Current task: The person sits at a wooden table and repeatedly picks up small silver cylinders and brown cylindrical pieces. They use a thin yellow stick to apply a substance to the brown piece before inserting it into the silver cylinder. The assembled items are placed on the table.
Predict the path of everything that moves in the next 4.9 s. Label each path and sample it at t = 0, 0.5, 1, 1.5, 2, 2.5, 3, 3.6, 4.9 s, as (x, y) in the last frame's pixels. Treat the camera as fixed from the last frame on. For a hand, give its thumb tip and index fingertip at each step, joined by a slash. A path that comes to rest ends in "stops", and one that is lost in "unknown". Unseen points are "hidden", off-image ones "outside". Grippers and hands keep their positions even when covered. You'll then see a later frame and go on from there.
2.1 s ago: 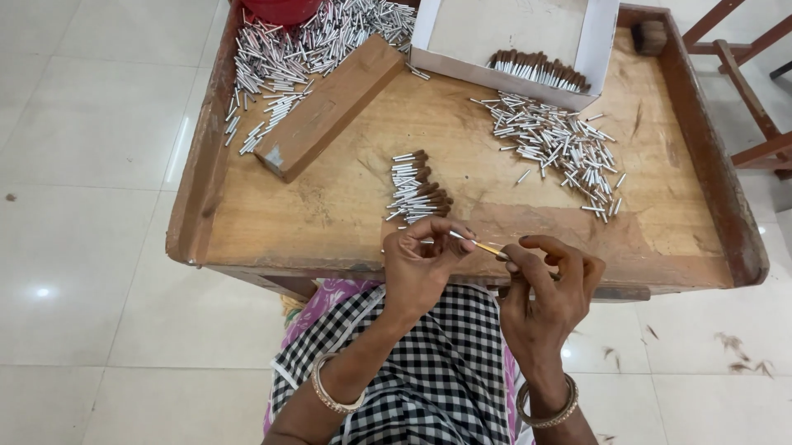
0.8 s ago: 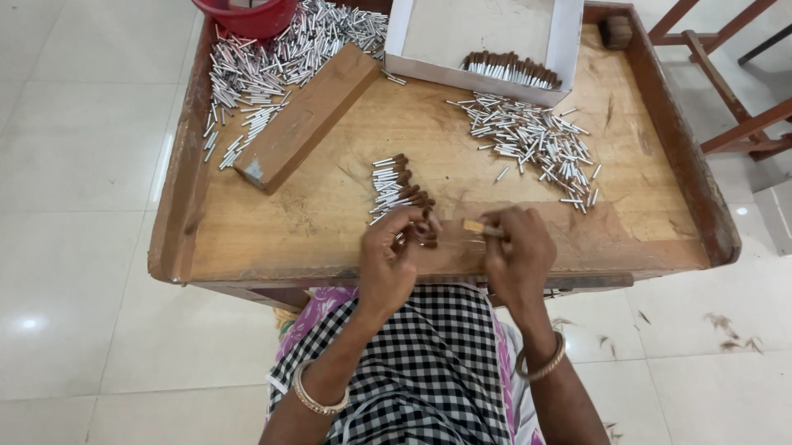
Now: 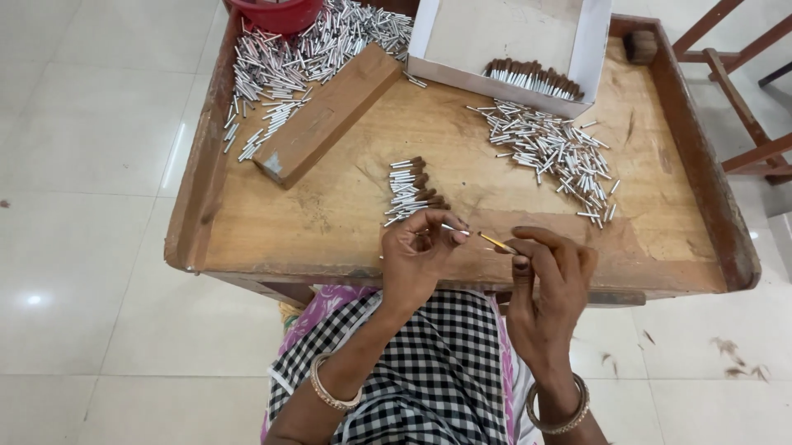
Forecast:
thin yellow stick: (504, 246) (497, 251) (554, 261) (487, 282) (552, 210) (510, 241) (504, 254) (506, 256) (554, 281)
silver ferrule with brown bristles: (455, 230) (461, 234) (489, 258) (465, 237) hidden hidden hidden hidden hidden
silver ferrule with brown bristles: hidden hidden hidden hidden hidden (455, 223) (463, 238) (453, 237) (484, 271)
left hand: (459, 232)/(459, 225) (461, 239)/(464, 229) (477, 262)/(487, 250) (465, 248)/(475, 239) (487, 240)/(480, 216) (466, 228)/(469, 221) (470, 242)/(474, 237) (468, 246)/(472, 237) (477, 274)/(485, 265)
right hand: (515, 254)/(510, 241) (508, 260)/(499, 251) (502, 251)/(493, 246) (494, 261)/(494, 260) (548, 223)/(546, 214) (529, 249)/(521, 241) (528, 265)/(516, 252) (525, 266)/(516, 252) (495, 262)/(493, 261)

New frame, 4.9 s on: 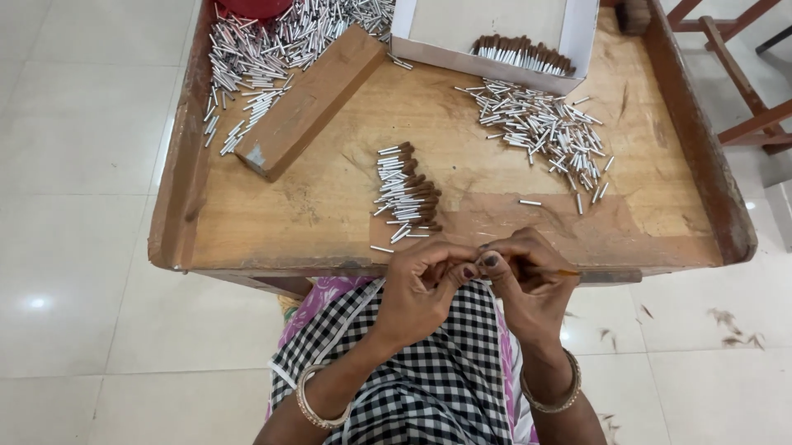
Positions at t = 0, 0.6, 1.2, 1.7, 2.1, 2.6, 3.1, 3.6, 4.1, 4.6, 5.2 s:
thin yellow stick: (552, 271) (541, 250) (524, 262) (538, 230) (547, 272) (558, 199) (530, 235) (498, 249) (491, 256) (567, 286) (536, 227)
silver ferrule with brown bristles: (479, 263) (460, 237) (461, 238) (474, 246) (476, 257) (431, 193) hidden hidden hidden hidden hidden
silver ferrule with brown bristles: (530, 203) (530, 203) (530, 203) (530, 203) (530, 203) (540, 209) (490, 240) (457, 232) (463, 241) (483, 267) (470, 256)
left hand: (472, 266)/(480, 257) (460, 251)/(467, 243) (459, 248)/(473, 246) (462, 255)/(473, 239) (465, 264)/(477, 253) (418, 215)/(437, 192) (483, 243)/(482, 231) (468, 234)/(468, 234) (469, 242)/(469, 240) (475, 271)/(485, 260) (469, 262)/(474, 262)
right hand: (490, 254)/(489, 252) (516, 251)/(502, 228) (512, 249)/(505, 250) (492, 250)/(480, 225) (484, 242)/(480, 236) (553, 215)/(557, 195) (501, 240)/(495, 233) (520, 259)/(504, 245) (505, 263)/(494, 247) (497, 255)/(494, 257) (475, 263)/(484, 270)

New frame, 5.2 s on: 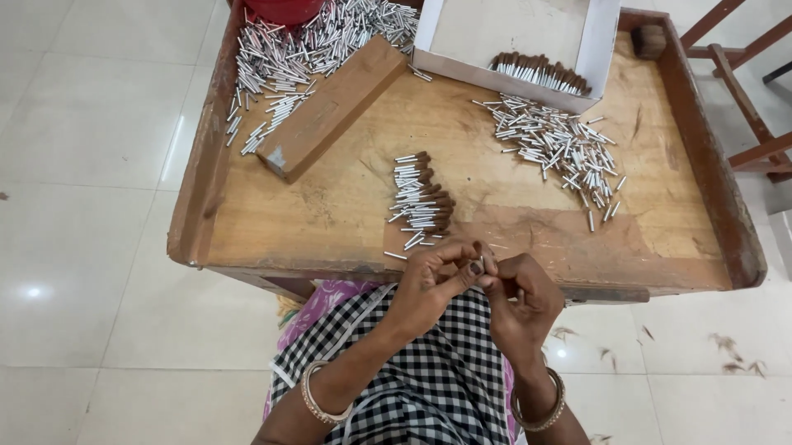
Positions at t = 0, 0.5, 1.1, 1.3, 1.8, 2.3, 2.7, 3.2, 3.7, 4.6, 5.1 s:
thin yellow stick: (546, 237) (528, 200) (514, 191) (594, 185) (552, 168) (555, 170) (548, 188) (539, 177) (523, 186) (501, 208) (512, 210)
silver ferrule with brown bristles: (481, 261) (431, 194) (440, 179) hidden hidden hidden hidden hidden hidden hidden hidden
silver ferrule with brown bristles: hidden hidden hidden hidden hidden (510, 176) (445, 181) (369, 188) (372, 188) (455, 197) (463, 186)
left hand: (479, 267)/(484, 267) (419, 197)/(428, 187) (424, 193)/(437, 179) (412, 175)/(425, 149) (523, 168)/(532, 144) (505, 178)/(511, 171) (457, 159)/(458, 146) (363, 180)/(359, 174) (368, 189)/(364, 181) (465, 203)/(463, 197) (460, 197)/(463, 184)
right hand: (484, 269)/(493, 276) (533, 213)/(534, 206) (536, 204)/(530, 192) (591, 195)/(599, 187) (567, 173)/(564, 160) (552, 164)/(576, 143) (517, 178)/(525, 162) (548, 183)/(582, 155) (527, 184)/(577, 133) (512, 213)/(509, 195) (497, 205)/(497, 196)

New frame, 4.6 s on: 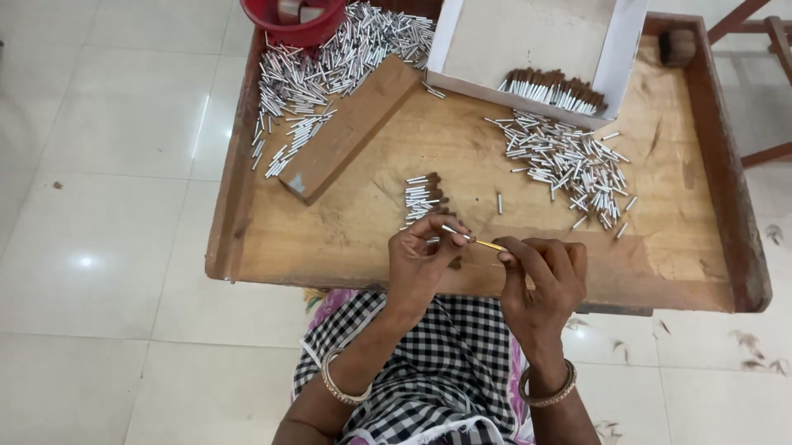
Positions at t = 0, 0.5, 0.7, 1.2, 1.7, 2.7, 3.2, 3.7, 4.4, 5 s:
thin yellow stick: (497, 247) (508, 248) (505, 242) (496, 228) (488, 215) (498, 257) (558, 287) (545, 255) (531, 218) (537, 229)
silver ferrule with brown bristles: (455, 232) (461, 228) (480, 254) (475, 252) hidden hidden hidden hidden hidden hidden
silver ferrule with brown bristles: (500, 203) (500, 203) (500, 203) (500, 203) (473, 225) (475, 242) (498, 263) (484, 253) hidden hidden
left hand: (465, 239)/(462, 233) (458, 237)/(461, 226) (473, 262)/(478, 256) (479, 264)/(481, 258) (451, 226)/(465, 212) (486, 245)/(484, 236) (488, 271)/(497, 261) (489, 268)/(493, 266) (502, 233)/(501, 208) (499, 239)/(505, 227)
right hand: (509, 251)/(504, 237) (495, 242)/(495, 234) (489, 251)/(487, 237) (478, 259)/(482, 261) (501, 221)/(494, 211) (516, 261)/(506, 248) (506, 261)/(506, 258) (490, 259)/(495, 262) (535, 223)/(528, 209) (530, 245)/(543, 221)

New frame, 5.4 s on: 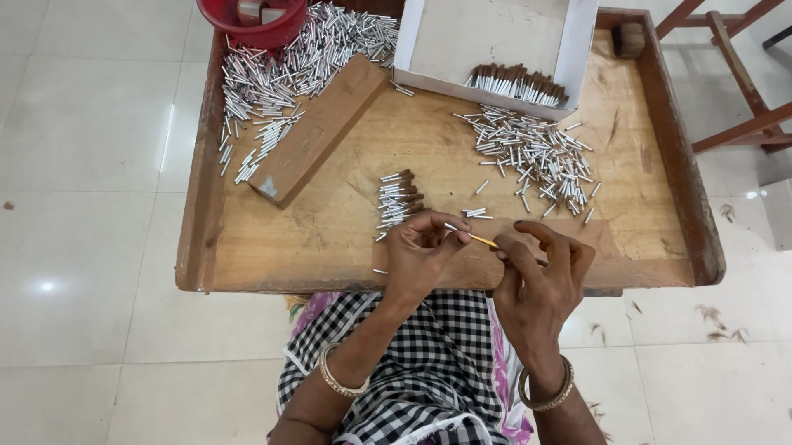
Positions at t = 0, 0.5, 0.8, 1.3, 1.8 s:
thin yellow stick: (494, 246) (525, 250) (543, 252) (451, 281) (494, 242)
silver ferrule with brown bristles: (455, 230) (476, 244) (475, 252) (438, 222) hidden
silver ferrule with brown bristles: (480, 218) (480, 218) (480, 218) (480, 218) (472, 238)
left hand: (467, 234)/(464, 226) (471, 252)/(473, 241) (463, 254)/(473, 244) (430, 227)/(436, 219) (459, 241)/(480, 224)
right hand: (518, 257)/(499, 241) (482, 245)/(484, 229) (491, 247)/(484, 243) (466, 271)/(457, 268) (508, 241)/(497, 226)

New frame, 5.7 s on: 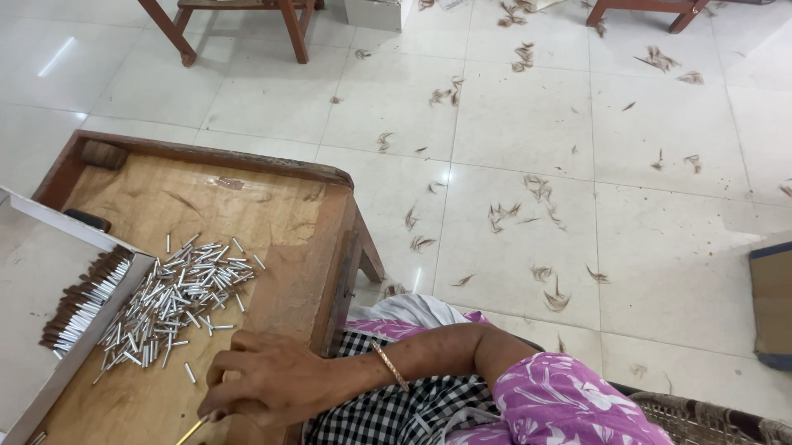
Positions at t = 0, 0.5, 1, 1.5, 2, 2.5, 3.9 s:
thin yellow stick: (196, 428) (243, 428) (263, 412) (281, 398) (252, 407) (249, 444) hidden
silver ferrule with brown bristles: hidden (218, 442) (278, 375) (251, 436) outside hidden hidden
small silver ferrule: hidden hidden hidden hidden (255, 417) outside outside
right hand: (236, 416)/(207, 421) (222, 439)/(215, 428) (289, 381)/(289, 374) (254, 434)/(244, 428) (257, 419)/(249, 404) outside outside

